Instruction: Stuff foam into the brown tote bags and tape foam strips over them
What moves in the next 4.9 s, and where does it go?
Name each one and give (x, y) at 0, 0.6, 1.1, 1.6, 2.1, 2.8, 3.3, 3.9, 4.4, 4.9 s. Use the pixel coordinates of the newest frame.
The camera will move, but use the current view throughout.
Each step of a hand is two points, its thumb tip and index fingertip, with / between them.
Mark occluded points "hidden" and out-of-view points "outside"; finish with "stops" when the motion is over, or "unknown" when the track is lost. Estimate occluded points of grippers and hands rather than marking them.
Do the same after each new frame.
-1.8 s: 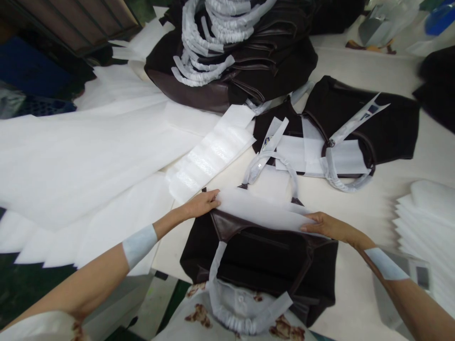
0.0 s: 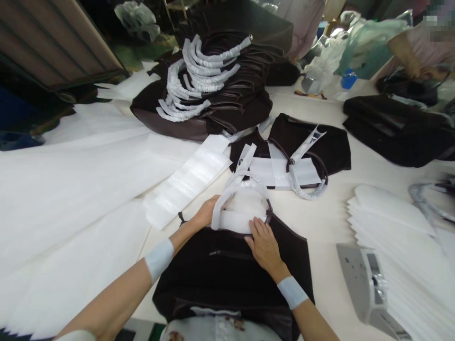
brown tote bag: (233, 270) (236, 270) (241, 265) stops
white foam insert: (238, 222) (249, 223) stops
long narrow foam strip: (247, 202) (246, 199) (242, 205) (248, 179) (246, 168) (248, 237) (246, 233) (242, 241) (249, 229) (260, 233)
wide rectangular foam sheet: hidden hidden hidden hidden hidden hidden hidden hidden (91, 287) (100, 273)
left hand: (221, 205)/(226, 203) (240, 224)/(243, 213) (240, 226)/(244, 215) (243, 220)/(248, 208) (245, 215)/(250, 205) (246, 213)/(249, 211) (239, 283)/(237, 265) (236, 271)/(233, 264) (174, 267)/(185, 253) (122, 249)/(97, 237)
right hand: (247, 237)/(247, 222) (254, 212)/(260, 202) (246, 206)/(248, 205) (252, 166)/(251, 168) (250, 158)/(250, 160) (250, 265)/(252, 251) (253, 266)/(248, 254) (251, 267)/(246, 254) (256, 269)/(252, 252) unknown

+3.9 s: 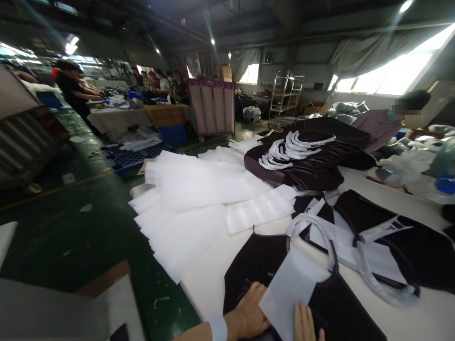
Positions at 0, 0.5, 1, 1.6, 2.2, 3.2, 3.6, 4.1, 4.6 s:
brown tote bag: (299, 298) (299, 298) (299, 298) (299, 298) (299, 298) (299, 298) (299, 298) (288, 293) (286, 291)
long narrow foam strip: (293, 286) (298, 276) (311, 287) (331, 303) (333, 299) (347, 290) (320, 277) (289, 262) (289, 262)
wide rectangular foam sheet: hidden (195, 239) (195, 236) (193, 236) (199, 239) (279, 331) outside outside (266, 320)
left hand: (276, 321)/(273, 310) (237, 263)/(246, 259) (207, 230)/(202, 214) (202, 221)/(200, 215) (209, 223)/(209, 213) (303, 335)/(312, 333) outside (282, 334)/(284, 335) unknown
right hand: (293, 329)/(295, 303) (300, 336)/(297, 312) unknown

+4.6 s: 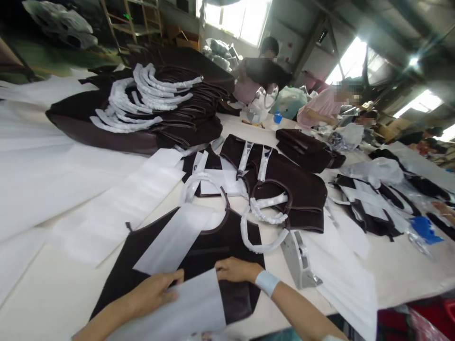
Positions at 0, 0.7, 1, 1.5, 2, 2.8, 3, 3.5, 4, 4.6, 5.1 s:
brown tote bag: (186, 265) (197, 272) stops
long narrow foam strip: (174, 237) (174, 237) (174, 237) (174, 237) (174, 237) (206, 189) (212, 218) (204, 261) (205, 252) (206, 257) (207, 255)
wide rectangular foam sheet: (171, 311) (190, 307) (191, 313) (195, 305) (192, 309) (195, 306) stops
right hand: (215, 279)/(218, 281) (215, 271)/(224, 277) (224, 270)/(226, 273) (233, 271)/(237, 269) (231, 268)/(229, 264) (214, 203)/(209, 196) (214, 225)/(210, 218) (227, 292)/(204, 288) (226, 294)/(206, 288) outside/(204, 338) outside

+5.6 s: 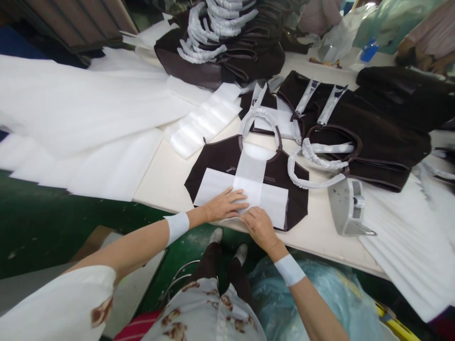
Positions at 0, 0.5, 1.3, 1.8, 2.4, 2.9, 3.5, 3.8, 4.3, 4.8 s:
piece of clear tape: hidden hidden hidden hidden (365, 213) (377, 230) (324, 250) (262, 218) hidden hidden
left hand: (237, 214)/(247, 206) (237, 214)/(240, 208) (238, 206)/(238, 209) (239, 204)/(236, 205) (237, 205)/(233, 204) (238, 205)/(233, 204) (240, 204)/(235, 206) (240, 204)/(236, 208) (239, 205)/(238, 209) (239, 206)/(241, 207)
right hand: (240, 219)/(241, 222) (244, 208)/(245, 214) (265, 201)/(257, 207) (281, 213)/(279, 212) (368, 210)/(365, 219) (384, 231)/(379, 237) (327, 248)/(326, 255) (266, 224)/(269, 230) unknown

